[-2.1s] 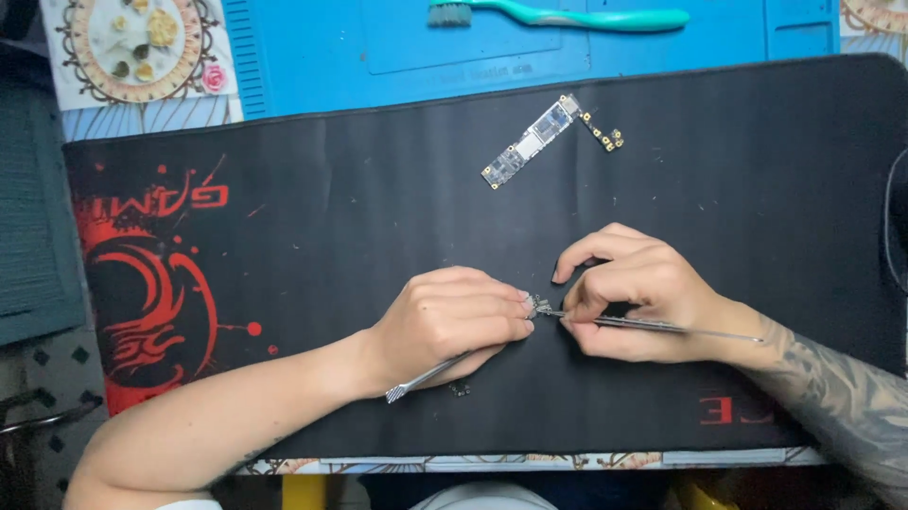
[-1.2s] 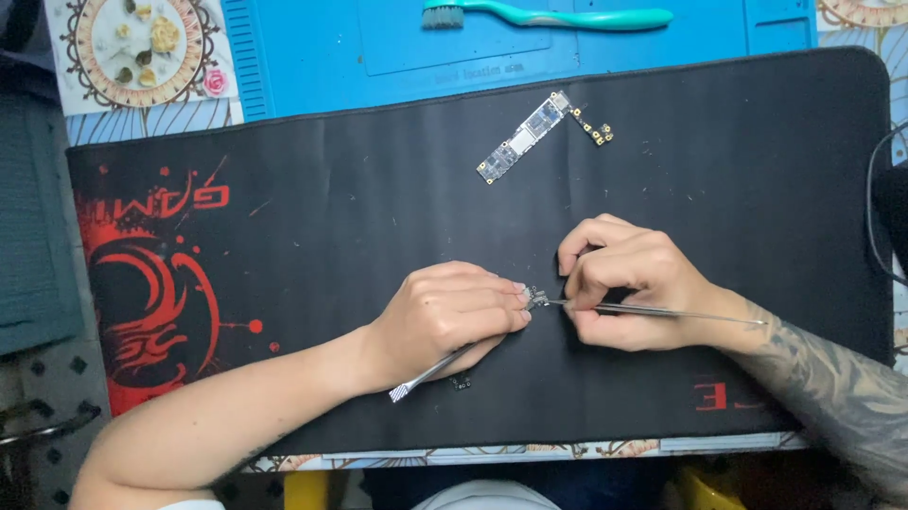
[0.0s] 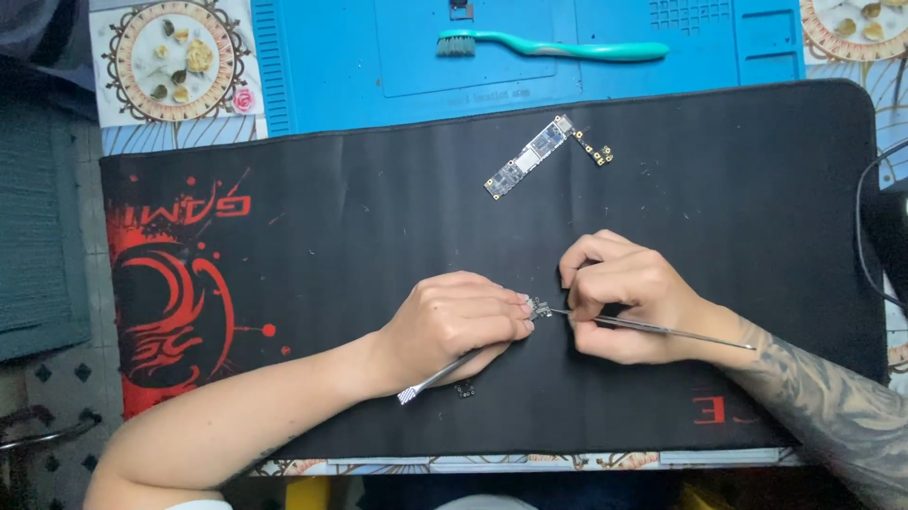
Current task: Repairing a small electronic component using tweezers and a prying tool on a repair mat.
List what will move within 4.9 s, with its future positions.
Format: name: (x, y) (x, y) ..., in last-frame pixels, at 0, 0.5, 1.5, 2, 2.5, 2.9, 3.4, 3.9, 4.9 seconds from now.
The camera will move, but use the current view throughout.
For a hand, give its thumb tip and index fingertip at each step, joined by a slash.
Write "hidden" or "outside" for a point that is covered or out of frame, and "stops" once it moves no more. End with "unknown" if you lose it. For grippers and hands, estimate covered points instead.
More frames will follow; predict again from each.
metal tweezers: (651, 329) (649, 329) (648, 329) (647, 332) (647, 333) (645, 335) (647, 334) (648, 334) (606, 330)
metal prying tool: (455, 364) (454, 365) (454, 365) (456, 365) (456, 365) (456, 366) (455, 366) (455, 366) (437, 355)
small phone circuit board: (538, 309) (537, 308) (536, 309) (538, 309) (536, 309) (536, 310) (536, 310) (536, 311) (507, 316)
left hand: (519, 330)/(524, 339) (520, 330)/(524, 339) (520, 332)/(524, 340) (521, 332)/(524, 340) (519, 333)/(522, 340) (519, 333)/(523, 341) (521, 331)/(524, 340) (519, 332)/(522, 340) (490, 334)/(494, 338)
right hand: (568, 311)/(582, 330) (566, 313)/(582, 331) (565, 315)/(580, 333) (566, 315)/(582, 334) (566, 312)/(581, 332) (564, 316)/(579, 336) (563, 313)/(579, 333) (564, 313)/(580, 333) (519, 317)/(544, 334)

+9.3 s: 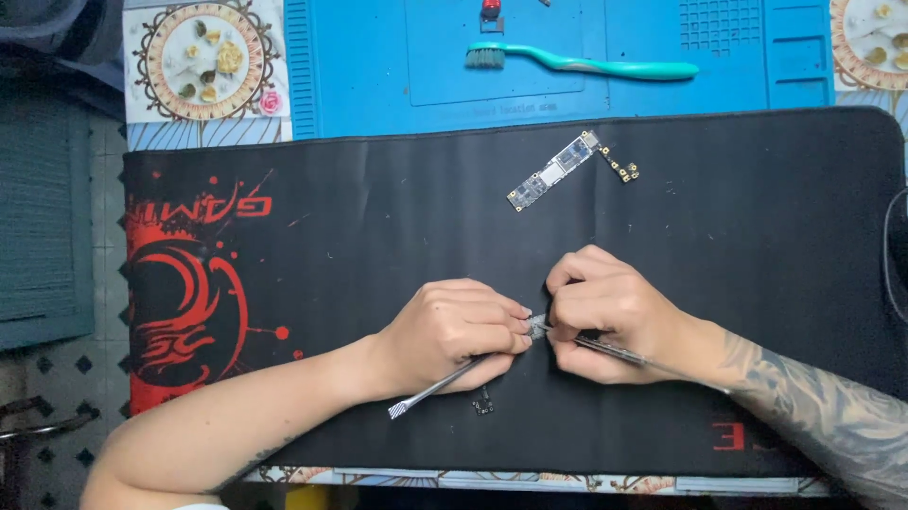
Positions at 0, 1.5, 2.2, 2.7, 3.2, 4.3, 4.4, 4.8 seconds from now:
metal tweezers: (634, 358) (638, 367) (639, 368) (640, 368) (669, 308) (643, 330) stops
right hand: (553, 327)/(575, 348) (549, 335)/(574, 358) (547, 331)/(573, 353) (544, 332)/(574, 350) (562, 324)/(584, 327) (563, 327)/(585, 340) stops

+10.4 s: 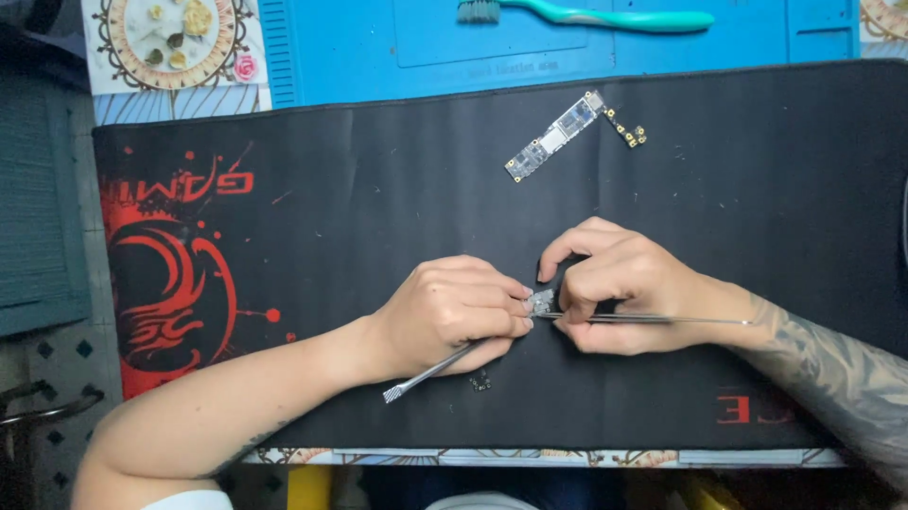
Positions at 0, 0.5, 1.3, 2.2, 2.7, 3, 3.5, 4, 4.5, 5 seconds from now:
metal tweezers: (640, 319) (643, 320) (650, 319) (648, 319) (649, 319) (646, 297) (599, 342) (628, 333) (637, 325) (601, 313)
metal prying tool: (448, 360) (451, 363) (453, 355) (454, 356) (454, 355) (423, 319) (433, 312) (438, 320) (433, 320) (434, 332)
small phone circuit board: (538, 303) (537, 303) (537, 304) (539, 305) (538, 306) (515, 321) (508, 324) (533, 305) stops
left hand: (518, 330)/(520, 335) (517, 332)/(519, 334) (518, 323)/(524, 328) (518, 324)/(524, 329) (516, 326)/(522, 331) (496, 306)/(511, 311) (492, 306)/(507, 310) (490, 314)/(497, 322) (494, 319)/(503, 325) (496, 330)/(500, 332)
right hand: (557, 320)/(579, 331) (558, 319)/(584, 335) (559, 307)/(581, 324) (559, 306)/(581, 326) (560, 307)/(581, 323) (560, 286)/(554, 291) (547, 319)/(551, 325) (576, 319)/(592, 311) (578, 328)/(580, 300) (561, 306)/(523, 275)

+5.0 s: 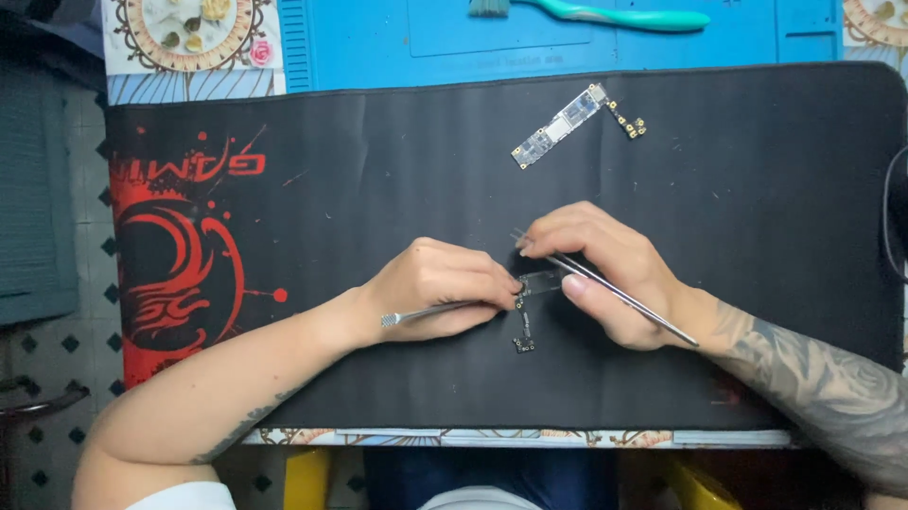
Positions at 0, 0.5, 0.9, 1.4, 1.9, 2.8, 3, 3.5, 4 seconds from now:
metal tweezers: (606, 286) (599, 290) (623, 297) (624, 307) (621, 314) (628, 302) (624, 306) stops
metal prying tool: (444, 307) (436, 316) (438, 326) stops
small phone circuit board: (541, 283) (520, 280) (532, 277) stops
right hand: (568, 278)/(531, 253) (534, 271)/(533, 273) (544, 279)/(566, 291) (538, 286)/(575, 301) (534, 288)/(577, 305) (534, 288)/(578, 306) (537, 284)/(576, 302) (535, 287)/(578, 306) (544, 282)/(578, 302)

